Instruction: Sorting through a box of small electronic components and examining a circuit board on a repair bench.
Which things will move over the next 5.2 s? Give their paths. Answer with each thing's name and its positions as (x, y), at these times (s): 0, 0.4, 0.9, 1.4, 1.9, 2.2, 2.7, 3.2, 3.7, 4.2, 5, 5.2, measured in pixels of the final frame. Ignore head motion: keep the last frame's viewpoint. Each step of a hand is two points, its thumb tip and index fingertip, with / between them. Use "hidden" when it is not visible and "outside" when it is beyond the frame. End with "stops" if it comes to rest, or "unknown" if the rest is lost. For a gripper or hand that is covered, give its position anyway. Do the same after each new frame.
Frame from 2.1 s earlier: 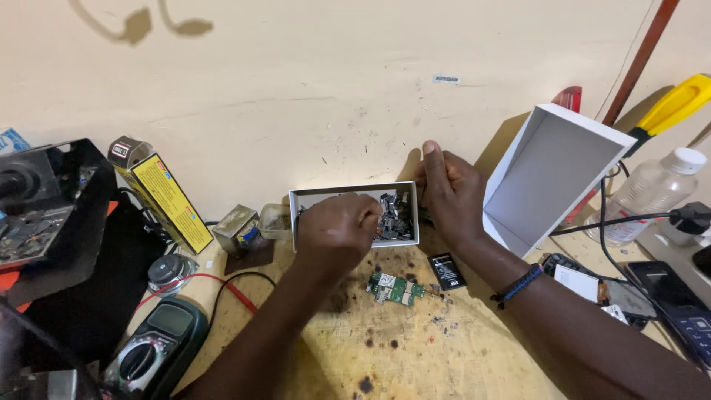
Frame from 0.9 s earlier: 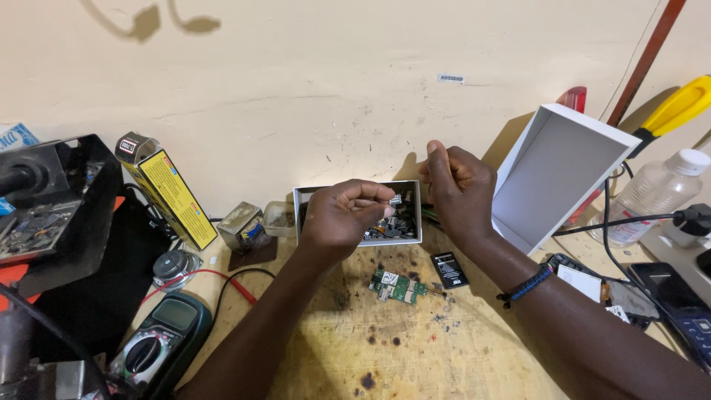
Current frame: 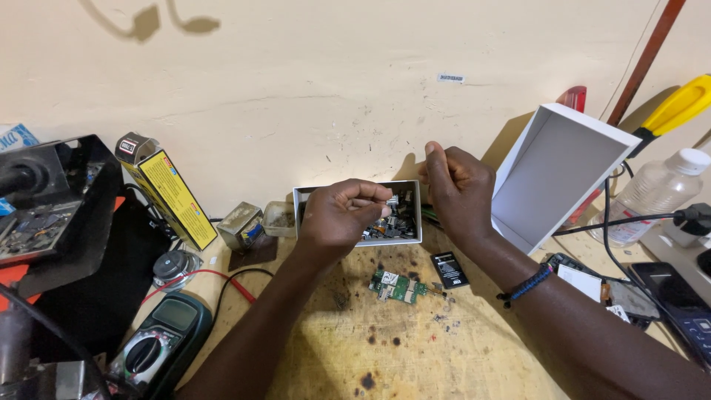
left hand: (380, 207)/(388, 194) (363, 203)/(370, 202) (392, 228)/(395, 217) (395, 219)/(390, 226) (373, 204)/(377, 214) (369, 203)/(377, 213) (396, 231)/(393, 209) (374, 207)/(369, 206) (384, 230)/(387, 224) (370, 203)/(367, 205) (392, 231)/(401, 217) (385, 224)/(390, 219)
right hand: (435, 145)/(420, 174) (433, 144)/(420, 173) (430, 147)/(422, 178) (429, 150)/(421, 180) (429, 150)/(420, 179) (429, 150)/(420, 177) (419, 152)/(419, 175) (420, 150)/(420, 172) (405, 186)/(397, 182) (405, 216)/(408, 216) (409, 200)/(397, 204) (410, 202)/(398, 208)

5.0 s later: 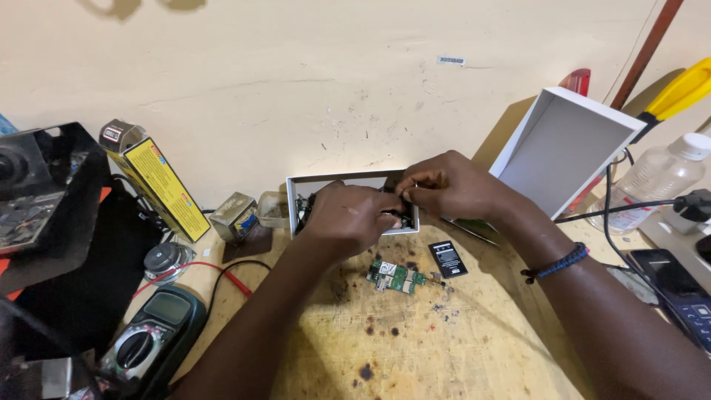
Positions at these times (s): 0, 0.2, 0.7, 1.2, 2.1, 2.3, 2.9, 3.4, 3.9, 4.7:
left hand: (390, 222)/(399, 208) (383, 215)/(388, 210) (373, 194)/(382, 191) (379, 201)/(391, 185) (385, 223)/(390, 218) (379, 227)/(383, 224) (388, 210)/(388, 216) (376, 190)/(381, 195) (377, 191)/(383, 192) (379, 195)/(383, 188)

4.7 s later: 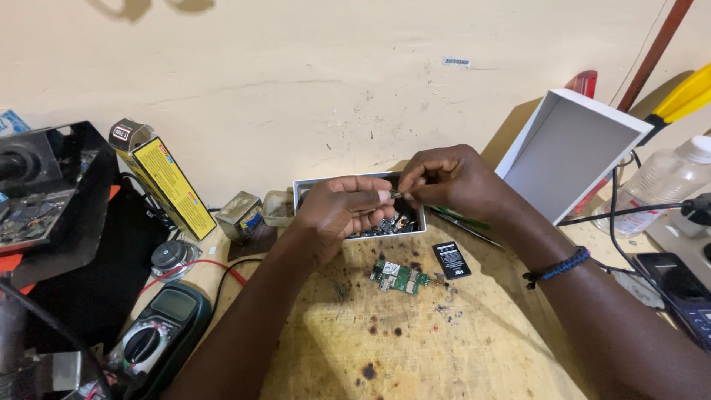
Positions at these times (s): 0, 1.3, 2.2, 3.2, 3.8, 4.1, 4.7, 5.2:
left hand: (384, 196)/(388, 189) (392, 201)/(391, 184) (393, 200)/(389, 186) (391, 202)/(392, 187) (399, 210)/(400, 198) (380, 202)/(388, 195) (405, 208)/(400, 203) (369, 199)/(357, 206)
right hand: (404, 199)/(399, 191) (407, 193)/(400, 177) (410, 191)/(403, 177) (408, 196)/(399, 187) (407, 175)/(400, 162) (413, 176)/(406, 166) stops

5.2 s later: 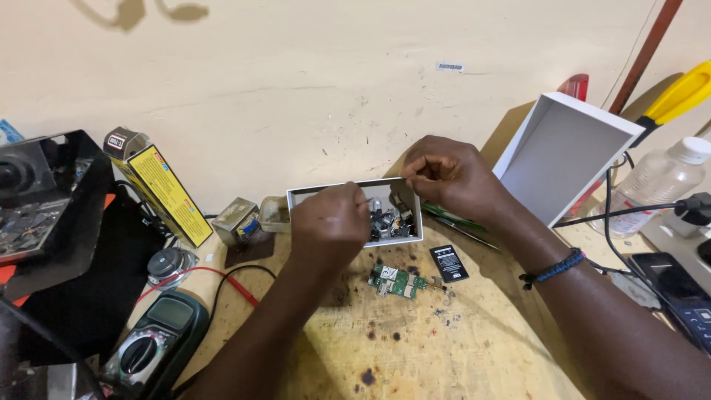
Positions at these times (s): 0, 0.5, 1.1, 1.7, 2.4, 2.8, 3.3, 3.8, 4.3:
left hand: (366, 203)/(355, 210) (385, 229)/(388, 220) (395, 214)/(391, 206) (393, 208)/(390, 217) (393, 212)/(400, 189) (380, 203)/(388, 198) (396, 226)/(393, 222) (403, 212)/(400, 215) (395, 204)/(395, 207)

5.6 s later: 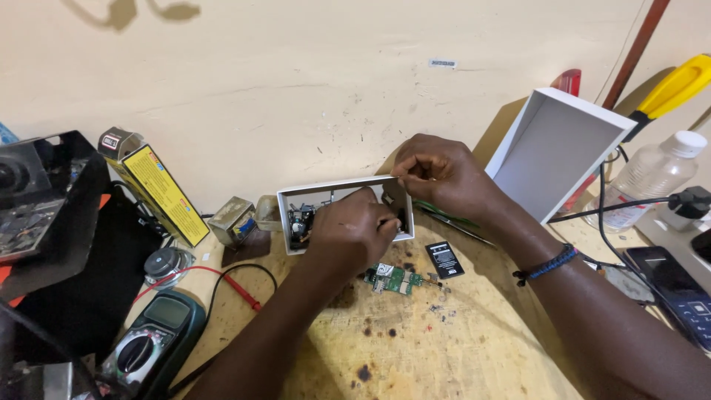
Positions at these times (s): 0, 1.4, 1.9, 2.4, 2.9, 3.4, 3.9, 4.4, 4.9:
left hand: (395, 221)/(386, 228) (376, 213)/(368, 239) (372, 209)/(365, 233) (369, 205)/(378, 211) (377, 216)/(388, 212) (378, 223)/(385, 220) (392, 230)/(390, 226) (391, 225)/(385, 240) (379, 203)/(378, 209)

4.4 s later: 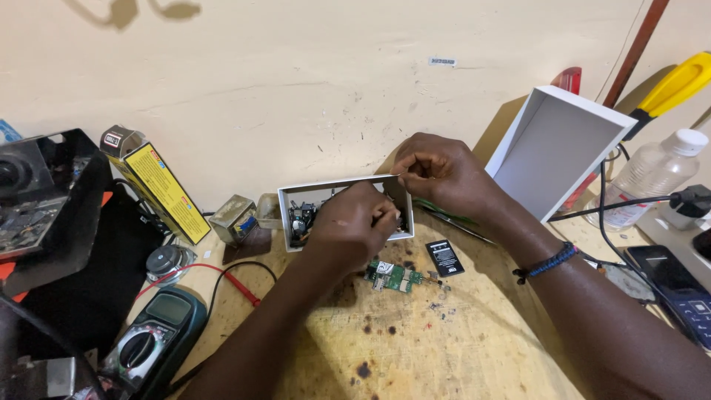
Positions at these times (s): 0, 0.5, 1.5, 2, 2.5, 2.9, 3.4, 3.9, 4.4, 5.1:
square metal card socket: hidden (380, 202) (376, 204) (379, 204) hidden hidden hidden (392, 308) stops
left hand: (391, 223)/(385, 238) (379, 201)/(379, 207) (371, 193)/(375, 199) (372, 189)/(378, 200) (379, 208)/(378, 207) (380, 214)/(384, 215) (389, 214)/(386, 215) (396, 296)/(404, 293) (382, 224)/(388, 222) (380, 203)/(368, 204)

